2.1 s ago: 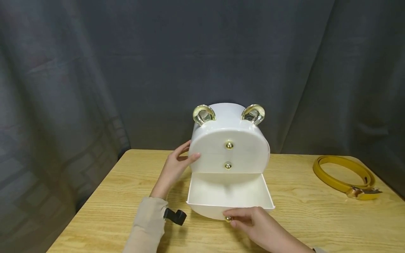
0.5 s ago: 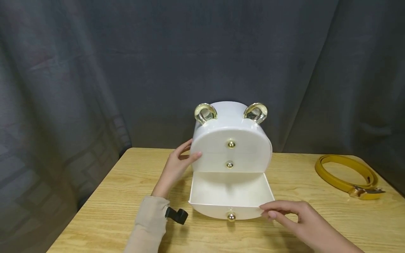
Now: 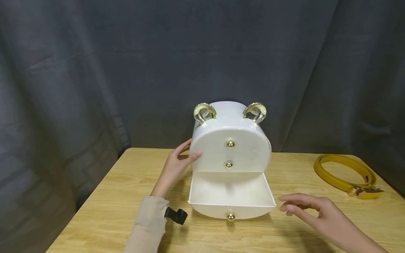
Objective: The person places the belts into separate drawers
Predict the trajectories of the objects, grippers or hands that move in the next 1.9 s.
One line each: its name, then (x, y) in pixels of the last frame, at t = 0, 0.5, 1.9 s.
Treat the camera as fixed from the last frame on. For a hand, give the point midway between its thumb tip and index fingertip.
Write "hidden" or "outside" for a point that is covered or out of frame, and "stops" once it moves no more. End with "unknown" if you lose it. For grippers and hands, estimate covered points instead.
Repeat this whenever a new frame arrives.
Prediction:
right hand: (289, 204) (307, 194) (359, 179)

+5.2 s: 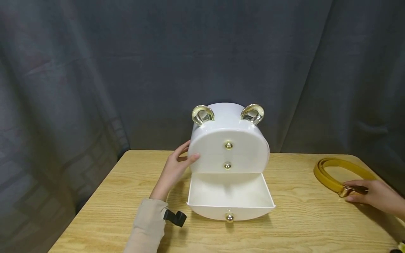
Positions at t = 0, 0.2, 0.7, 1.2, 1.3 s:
right hand: (352, 194) (351, 191) (355, 184) (359, 179) (359, 179)

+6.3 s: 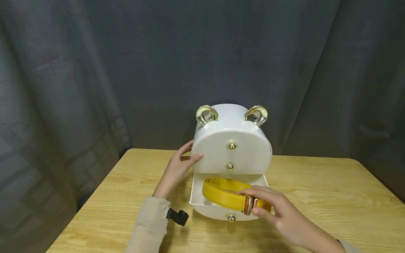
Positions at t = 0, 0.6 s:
right hand: (246, 204) (238, 201)

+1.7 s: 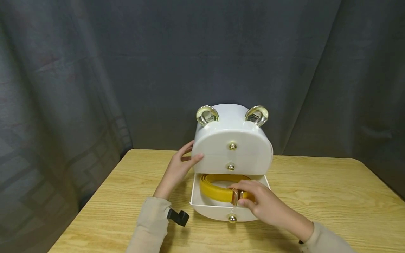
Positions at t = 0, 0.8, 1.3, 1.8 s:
right hand: (234, 198) (234, 201) (237, 204) (237, 206)

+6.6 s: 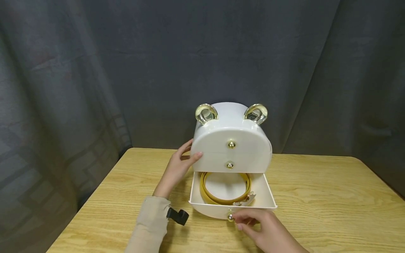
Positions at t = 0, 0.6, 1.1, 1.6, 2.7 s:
right hand: (235, 226) (232, 223) (232, 222) (233, 216) unknown

